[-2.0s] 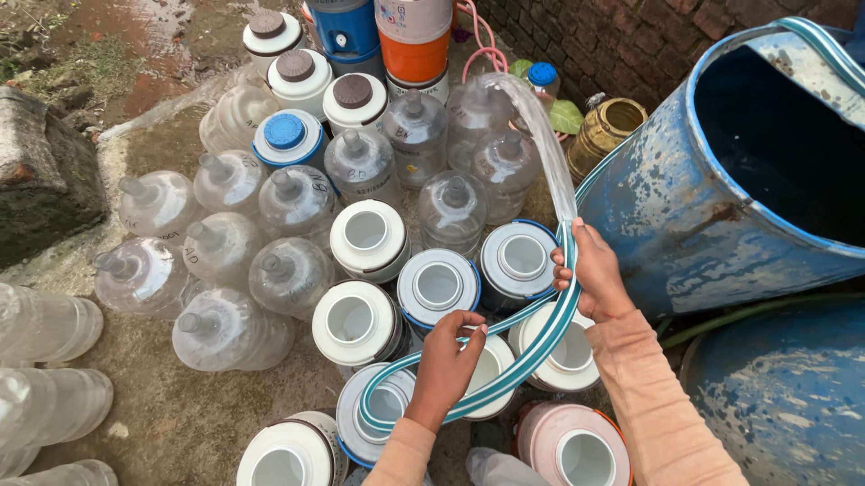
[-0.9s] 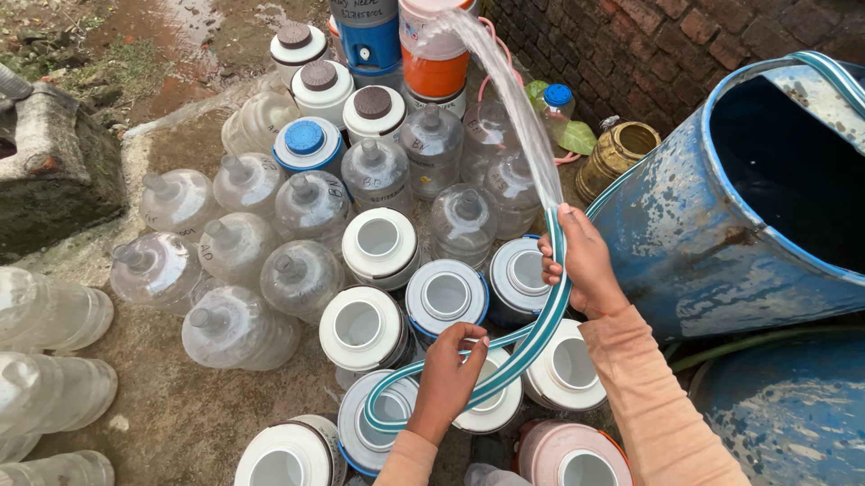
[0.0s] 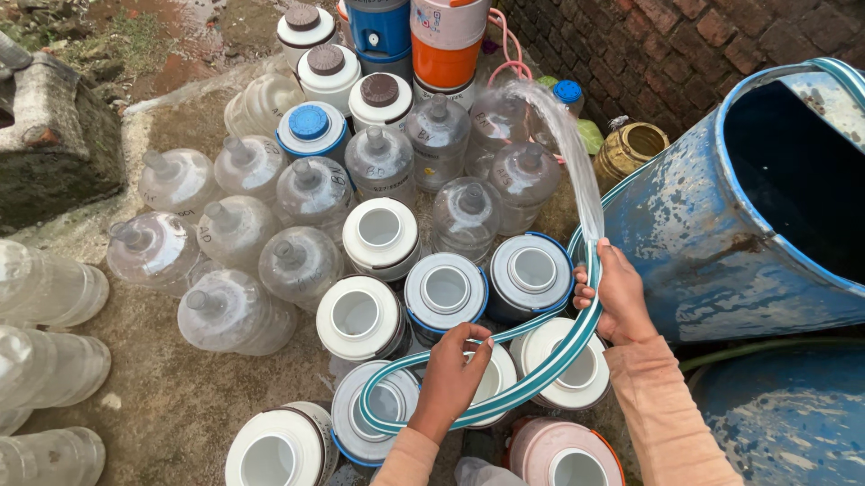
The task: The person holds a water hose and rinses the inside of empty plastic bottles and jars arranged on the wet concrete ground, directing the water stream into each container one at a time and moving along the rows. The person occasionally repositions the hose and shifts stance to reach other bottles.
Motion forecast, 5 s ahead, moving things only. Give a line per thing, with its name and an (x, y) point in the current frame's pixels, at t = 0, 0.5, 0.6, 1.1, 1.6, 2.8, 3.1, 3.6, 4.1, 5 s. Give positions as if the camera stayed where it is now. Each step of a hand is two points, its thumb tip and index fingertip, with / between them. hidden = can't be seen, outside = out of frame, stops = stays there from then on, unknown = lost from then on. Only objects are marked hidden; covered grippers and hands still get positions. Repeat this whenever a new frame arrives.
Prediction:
teal and white striped water hose: (562, 356) (569, 357) (569, 358) (569, 354) (570, 352) (547, 350) (510, 363) (494, 353) (502, 338) (512, 333)
left hand: (490, 343)/(487, 338) (492, 346)/(488, 340) (492, 347)/(488, 341) (485, 349)/(481, 343) (479, 350)/(477, 343) (417, 357)/(416, 350) (373, 356)/(376, 349) (352, 354)/(355, 349) (368, 333)/(372, 331) (389, 331)/(390, 329)
right hand: (604, 241)/(591, 249) (607, 241)/(594, 250) (607, 242)/(595, 251) (607, 240)/(595, 250) (608, 238)/(597, 246) (592, 220)/(580, 232) (564, 225)/(555, 238) (555, 228)/(548, 235) (555, 216)/(547, 228) (561, 216)/(554, 226)

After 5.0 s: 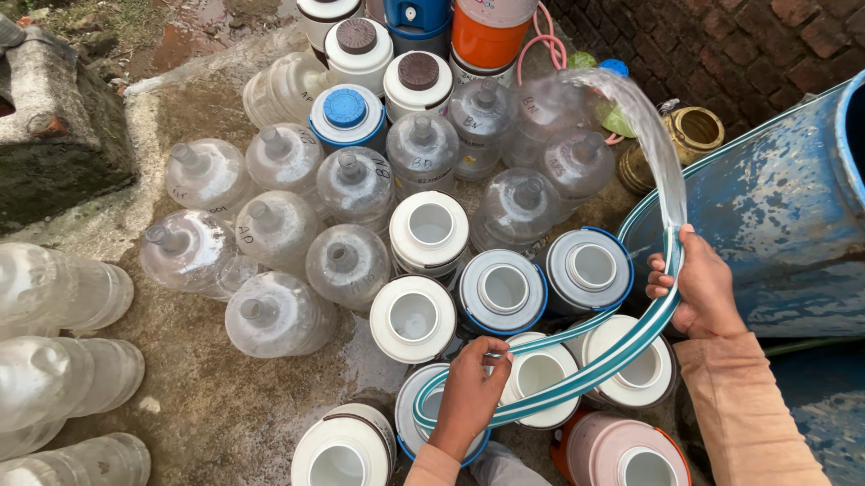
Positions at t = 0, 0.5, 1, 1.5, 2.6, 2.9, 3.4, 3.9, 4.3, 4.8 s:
teal and white striped water hose: (627, 350) (634, 346) (642, 340) (631, 339) (558, 341) (566, 313) (571, 324) (587, 357) (585, 376) (583, 378)
left hand: (511, 355)/(506, 351) (528, 356)/(521, 350) (528, 352)/(522, 348) (518, 348)/(512, 344) (480, 355)/(475, 350) (478, 351)/(471, 344) (478, 367)/(472, 360) (501, 377)/(494, 367) (507, 380)/(500, 373) (509, 387)/(502, 379)
right hand: (687, 228)/(673, 236) (693, 224)/(679, 234) (695, 222)/(681, 230) (681, 226)/(667, 238) (597, 204)/(583, 216) (637, 166)/(620, 177) (635, 191)/(618, 201) (627, 236)/(613, 250) (614, 258)/(601, 271) (626, 255)/(611, 261)

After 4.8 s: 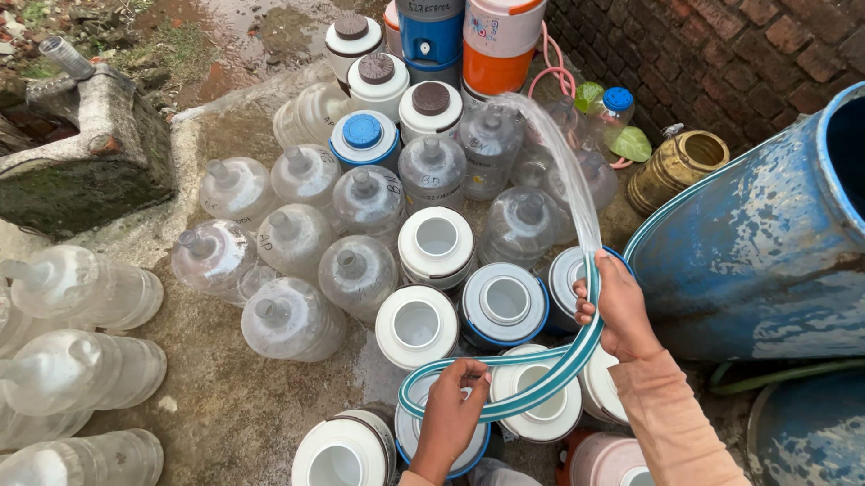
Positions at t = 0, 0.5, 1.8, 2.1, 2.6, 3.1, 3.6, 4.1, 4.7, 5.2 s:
teal and white striped water hose: (562, 373) (563, 378) (544, 388) (555, 374) (553, 370) (560, 366) (564, 357) (558, 359) (559, 372) (541, 378)
left hand: (489, 377)/(484, 371) (489, 378)/(486, 372) (523, 365)/(520, 358) (564, 389)/(555, 378) (554, 390)/(544, 377) (562, 393)/(546, 393) (563, 385)/(548, 381) (555, 387)/(539, 387) (553, 401)/(537, 402) (534, 407)/(521, 412)
right hand: (602, 255)/(589, 261) (598, 260)/(586, 270) (584, 269)/(573, 277) (581, 277)/(568, 285) (570, 281)/(556, 286) (563, 286)/(555, 309) (580, 276)/(560, 297) (569, 287)/(553, 296) (574, 289)/(562, 312) (569, 297)/(547, 315)

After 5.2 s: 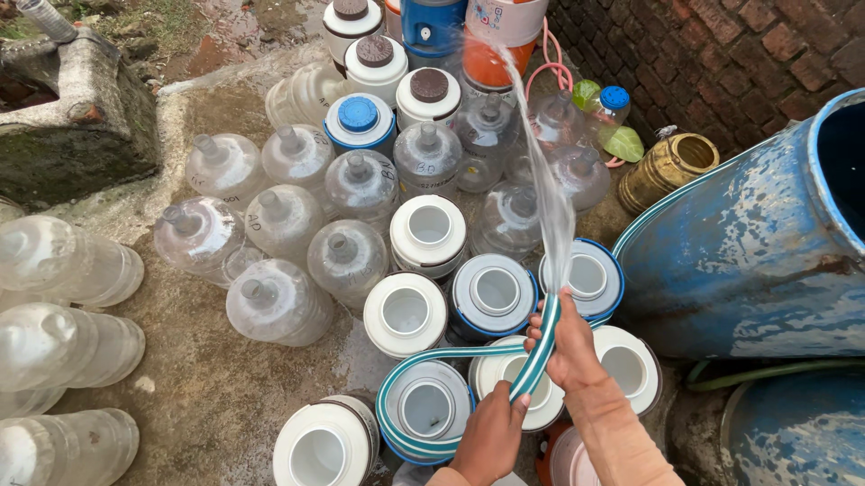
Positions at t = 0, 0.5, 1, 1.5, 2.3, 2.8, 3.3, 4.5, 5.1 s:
teal and white striped water hose: (532, 367) (529, 372) (541, 379) (549, 375) (556, 373) (560, 339) (556, 286) (552, 346) (556, 357)
left hand: (525, 396)/(511, 401) (528, 390)/(514, 397) (487, 358)/(485, 354) (479, 356)/(479, 354) (488, 353)/(486, 351) (484, 342)/(482, 339) (467, 332)/(465, 329) (466, 348)/(464, 344) (466, 357)/(464, 355)
right hand: (565, 288)/(541, 305) (554, 288)/(543, 293) (573, 277)/(559, 282) (583, 269)/(570, 275) (587, 266)/(574, 270) (598, 226)/(585, 233) (616, 153)/(601, 161) (584, 237)/(573, 243) (590, 247)/(577, 252)

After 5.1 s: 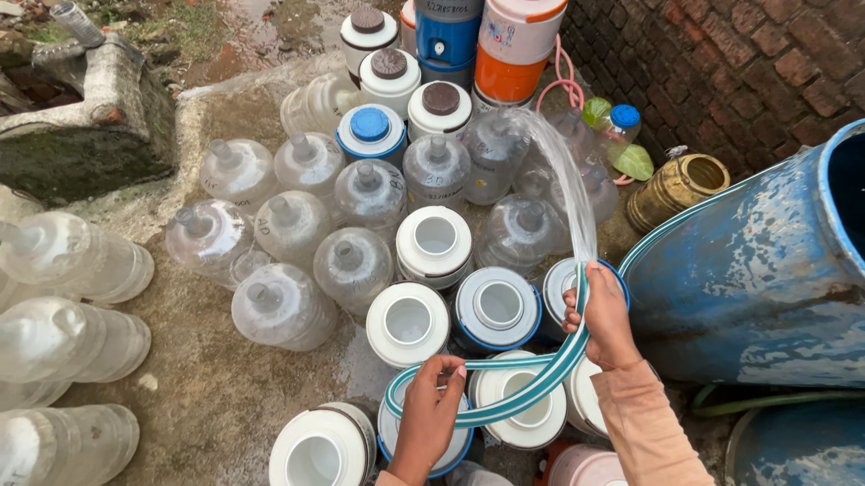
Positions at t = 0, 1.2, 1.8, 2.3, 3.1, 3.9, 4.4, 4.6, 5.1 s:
teal and white striped water hose: (554, 374) (480, 407) (507, 401) (510, 394) (511, 396) (483, 423) (489, 452) (477, 457) (410, 459)
left hand: (463, 370)/(462, 368) (436, 384)/(437, 380) (457, 373)/(458, 370) (452, 373)/(453, 370) (452, 373)/(455, 371) (419, 402)/(420, 394) (397, 472)/(399, 463) outside/(379, 478) (278, 469)/(287, 458)
right hand: (592, 265)/(579, 269) (486, 300)/(477, 304) (517, 292)/(509, 299) (525, 282)/(516, 288) (526, 280)/(518, 286) (510, 305)/(501, 306) (509, 338)/(501, 345) (498, 341)/(488, 348) (449, 340)/(444, 345)

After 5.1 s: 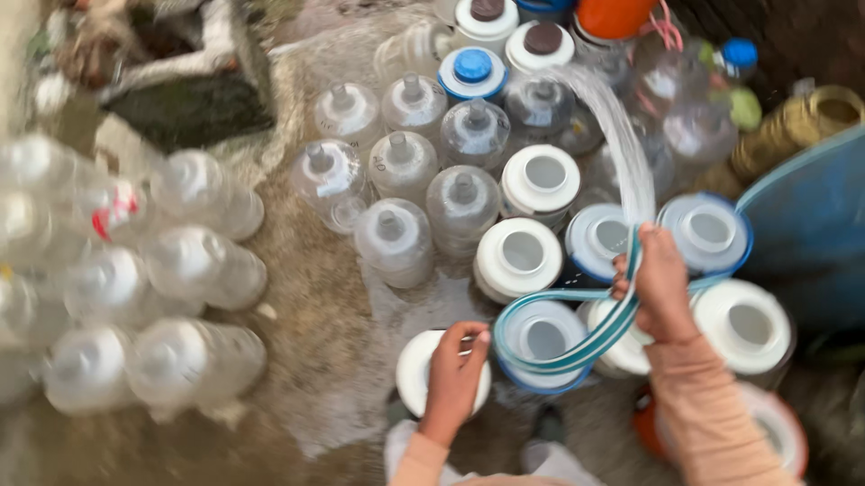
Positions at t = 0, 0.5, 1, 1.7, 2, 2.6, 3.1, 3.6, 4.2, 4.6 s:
teal and white striped water hose: (600, 339) (538, 352) (528, 345) (459, 300) (459, 290) (452, 269) (458, 261) (472, 250) (473, 242) (464, 232)
left hand: (486, 336)/(485, 331) (409, 307)/(412, 304) (414, 309)/(417, 306) (368, 214)/(375, 215) (346, 203)/(353, 205) (357, 202)/(364, 204) (370, 184)/(376, 187) (393, 167)/(398, 170) (397, 158)/(402, 162) (395, 142)/(401, 147)
right hand: (646, 226)/(634, 235) (596, 252)/(588, 257) (584, 245)/(576, 250) (518, 212)/(517, 221) (520, 204)/(519, 214) (509, 187)/(508, 199) (513, 182)/(509, 192) (522, 177)/(516, 187) (524, 171)/(518, 182) (512, 164)/(508, 175)

